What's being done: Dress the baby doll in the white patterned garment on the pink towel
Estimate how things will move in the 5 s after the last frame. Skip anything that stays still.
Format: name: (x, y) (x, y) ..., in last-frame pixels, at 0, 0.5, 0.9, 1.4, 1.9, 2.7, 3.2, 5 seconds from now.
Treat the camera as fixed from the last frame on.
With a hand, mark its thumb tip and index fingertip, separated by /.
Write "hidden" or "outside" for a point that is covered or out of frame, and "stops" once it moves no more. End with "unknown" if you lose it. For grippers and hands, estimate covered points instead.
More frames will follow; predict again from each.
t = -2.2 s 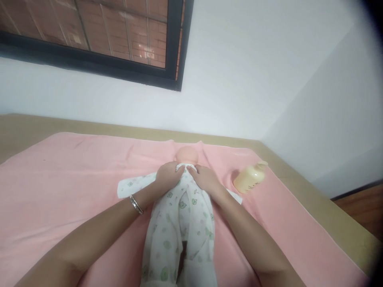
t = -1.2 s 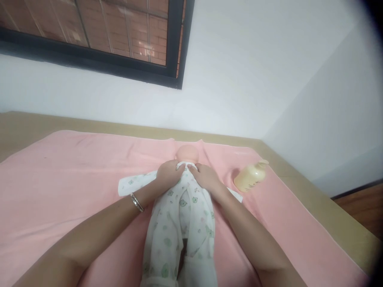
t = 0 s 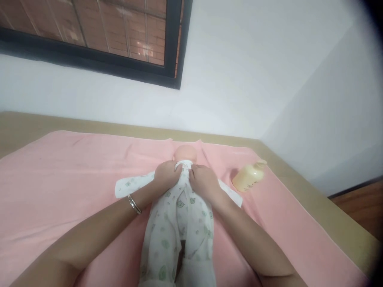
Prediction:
baby doll in white patterned garment: (181, 207) (182, 207) (181, 207) (182, 207) (182, 207) (181, 206) (175, 210) (184, 199)
right hand: (192, 168)/(193, 173) (191, 166)/(193, 174) (189, 166)/(192, 173) (189, 166)/(192, 172) (191, 165)/(193, 175) (192, 166)/(193, 165) (173, 193)/(172, 169) (180, 185)/(179, 168)

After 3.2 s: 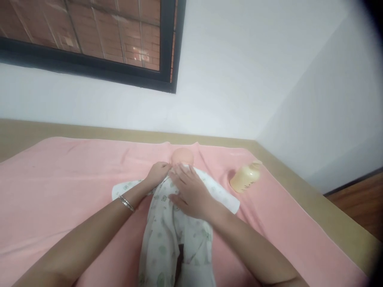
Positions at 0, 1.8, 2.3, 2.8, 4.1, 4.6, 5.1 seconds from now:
baby doll in white patterned garment: (174, 214) (182, 202) (173, 186) stops
right hand: (171, 196)/(169, 172) (177, 188)/(176, 171) (269, 134)/(263, 129) (241, 145)/(240, 151) unknown

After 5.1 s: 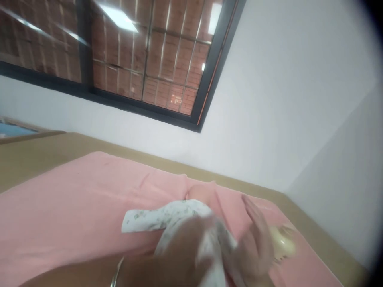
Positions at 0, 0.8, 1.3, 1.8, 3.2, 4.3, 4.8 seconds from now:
baby doll in white patterned garment: (190, 227) (185, 255) (179, 259) (185, 260) (180, 257) (185, 260) (184, 260)
left hand: (201, 231)/(206, 221) (190, 205)/(189, 213) (181, 204)/(187, 208) (179, 207)/(184, 205) (178, 204)/(185, 207) (182, 204)/(188, 208) (184, 202)/(188, 208)
right hand: (237, 227)/(237, 202) (195, 225)/(200, 214) (180, 241)/(183, 213) (185, 234)/(181, 216) (188, 233)/(196, 212) (189, 227)/(194, 206) (191, 229)/(202, 212)

